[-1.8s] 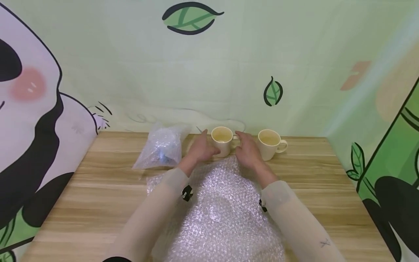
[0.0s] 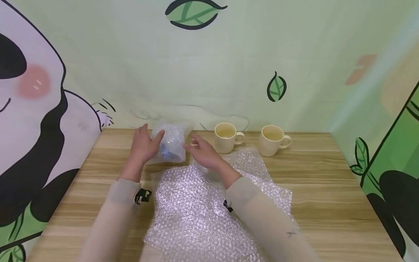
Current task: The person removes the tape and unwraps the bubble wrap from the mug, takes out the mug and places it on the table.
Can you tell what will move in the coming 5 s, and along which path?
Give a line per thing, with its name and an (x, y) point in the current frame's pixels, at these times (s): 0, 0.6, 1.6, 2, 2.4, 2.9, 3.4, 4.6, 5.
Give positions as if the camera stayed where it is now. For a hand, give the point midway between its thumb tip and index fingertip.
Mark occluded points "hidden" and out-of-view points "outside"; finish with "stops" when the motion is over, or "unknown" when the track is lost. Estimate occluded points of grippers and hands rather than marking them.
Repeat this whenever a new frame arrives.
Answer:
bubble-wrapped mug with blue pattern: (170, 144) (169, 142) (167, 139) (167, 139) (170, 139) (175, 146) (184, 155) (217, 179) (227, 186)
right hand: (187, 138) (179, 141) (178, 140) (180, 140) (183, 139) (191, 144) (200, 151) (234, 176) (241, 184)

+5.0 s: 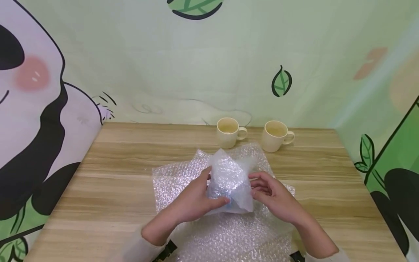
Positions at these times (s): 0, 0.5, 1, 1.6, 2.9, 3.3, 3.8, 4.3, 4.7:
bubble-wrapped mug with blue pattern: (231, 183) (233, 187) (234, 188) (240, 191) (238, 194) (238, 196) stops
left hand: (220, 177) (221, 183) (223, 178) (239, 179) (237, 179) (238, 180) (239, 180) stops

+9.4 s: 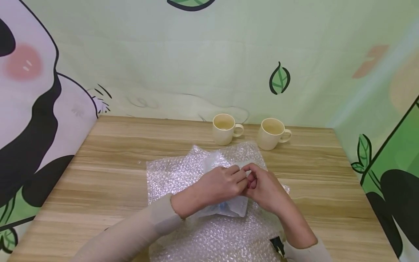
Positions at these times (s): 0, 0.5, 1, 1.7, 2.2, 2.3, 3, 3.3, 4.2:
bubble-wrapped mug with blue pattern: (231, 199) (231, 199) (231, 199) (227, 193) (225, 190) (225, 190) (223, 190) (221, 189) (218, 190)
strip of clear tape: hidden hidden hidden (237, 173) (232, 169) (232, 169) (227, 164) (221, 161) (198, 155)
left hand: (239, 177) (238, 177) (237, 175) (229, 171) (225, 167) (224, 166) (221, 164) (216, 163) (193, 161)
right hand: (237, 178) (235, 179) (234, 179) (233, 178) (229, 178) (229, 178) (227, 175) stops

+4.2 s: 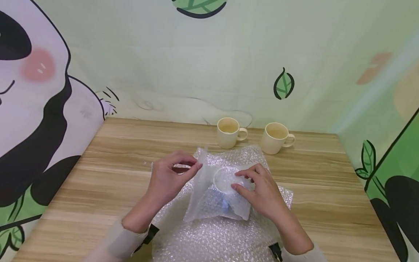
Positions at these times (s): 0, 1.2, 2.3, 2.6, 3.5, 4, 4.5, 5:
strip of clear tape: (203, 156) (178, 156) (153, 159) (151, 161) (149, 163) (145, 164) stops
left hand: (198, 162) (184, 170) (168, 174) (166, 175) (161, 180) (160, 183) (165, 188) (185, 188)

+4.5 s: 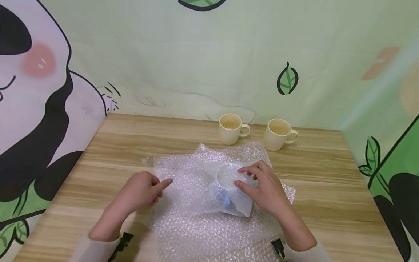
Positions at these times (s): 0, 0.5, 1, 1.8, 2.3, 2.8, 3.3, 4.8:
bubble-wrapped mug with blue pattern: (223, 188) (222, 188) (223, 189) (227, 188) (228, 186) (230, 186) (232, 188) (234, 190)
left hand: (167, 184) (187, 185) (210, 178) (225, 175) stops
right hand: (232, 174) (232, 174) (232, 175) (232, 174) (230, 177) (230, 182) (237, 181) (278, 180)

